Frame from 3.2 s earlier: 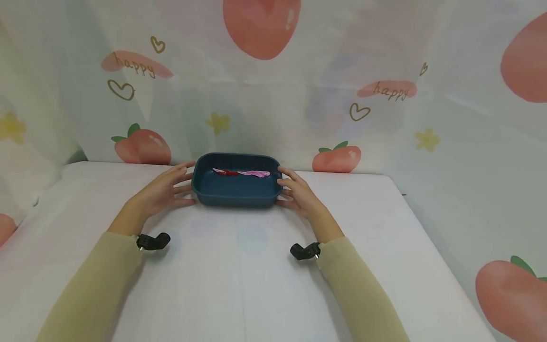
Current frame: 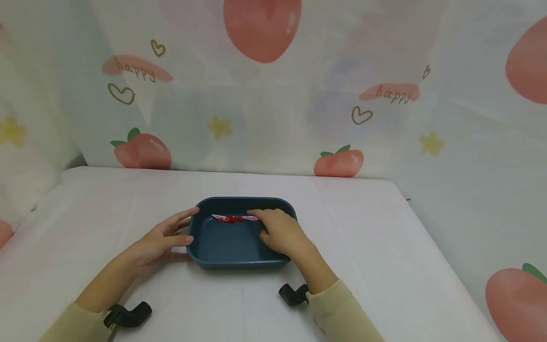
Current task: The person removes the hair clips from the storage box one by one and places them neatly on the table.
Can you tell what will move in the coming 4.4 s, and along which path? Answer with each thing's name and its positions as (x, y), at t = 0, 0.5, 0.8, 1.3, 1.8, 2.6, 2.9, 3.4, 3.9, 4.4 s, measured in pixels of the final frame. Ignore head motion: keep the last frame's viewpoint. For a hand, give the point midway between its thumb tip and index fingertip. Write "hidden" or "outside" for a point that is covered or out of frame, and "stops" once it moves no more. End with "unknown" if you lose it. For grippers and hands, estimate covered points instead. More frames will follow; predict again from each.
pink hair clip: hidden hidden hidden hidden hidden (290, 202) (293, 200) (303, 199) (306, 195) (316, 190)
right hand: (267, 220) (267, 225) (268, 221) (267, 226) (266, 220) (301, 197) (302, 197) (306, 193) (319, 192) (321, 187)

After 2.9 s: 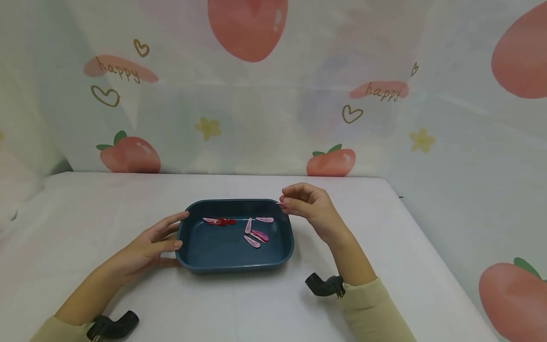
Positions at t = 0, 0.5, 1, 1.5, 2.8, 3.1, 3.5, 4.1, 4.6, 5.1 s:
pink hair clip: (283, 200) (294, 199) (297, 195) (306, 189) (298, 223) stops
right hand: (293, 198) (297, 193) (311, 192) (313, 187) (307, 220) (307, 216) (299, 201) (264, 209) (253, 226) (254, 238)

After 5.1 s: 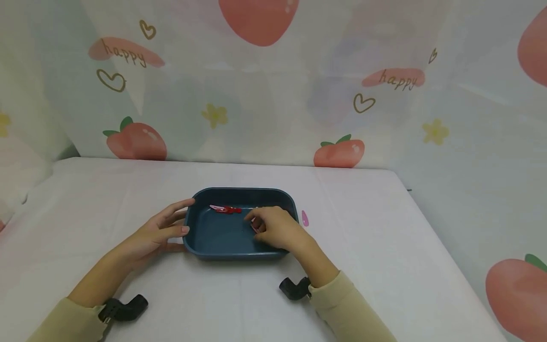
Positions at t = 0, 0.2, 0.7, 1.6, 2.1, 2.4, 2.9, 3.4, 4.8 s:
light pink hair clip: (255, 228) (254, 227) (250, 225) (289, 203) (300, 201) (305, 202) (307, 204) (311, 210) (310, 219)
right hand: (260, 229) (261, 229) (259, 220) (296, 195) (306, 192) (311, 193) (315, 197) (318, 205) (314, 199)

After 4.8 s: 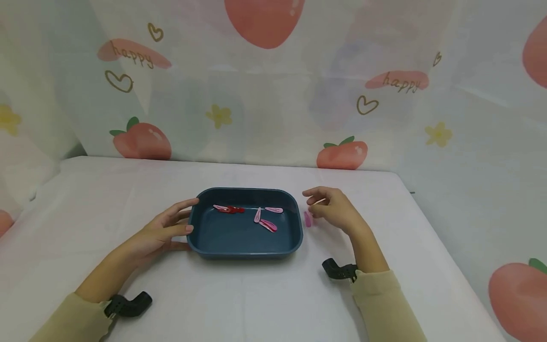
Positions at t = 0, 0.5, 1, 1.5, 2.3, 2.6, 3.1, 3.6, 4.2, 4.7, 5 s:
light pink hair clip: (257, 216) (257, 216) (257, 216) (258, 217) (259, 220) (258, 221) (253, 217) (254, 205) (286, 199) (307, 193) (312, 193)
right hand: (316, 200) (297, 192) (268, 194) (260, 210) (259, 222) (260, 222) (261, 213) (260, 203) (292, 195) (313, 188) (318, 188)

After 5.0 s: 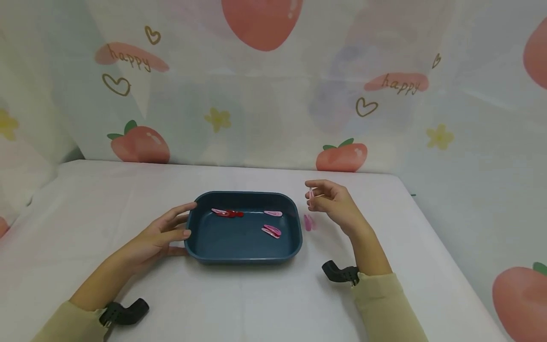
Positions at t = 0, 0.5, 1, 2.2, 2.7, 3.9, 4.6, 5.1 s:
light pink hair clip: (311, 196) (315, 201) (318, 208) (319, 220) stops
right hand: (317, 191) (322, 193) (325, 201) (325, 212) (327, 209) (288, 204) (270, 202) (268, 215)

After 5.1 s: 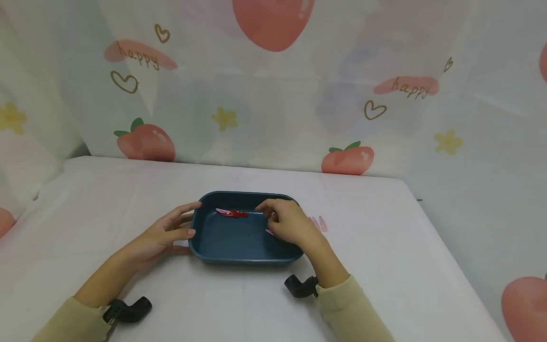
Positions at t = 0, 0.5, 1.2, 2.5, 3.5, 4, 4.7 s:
bright pink hair clip: hidden hidden (265, 233) (264, 220) (298, 209) (308, 204) (320, 199)
right hand: (273, 216) (270, 225) (271, 227) (269, 213) (303, 201) (312, 195) (327, 191)

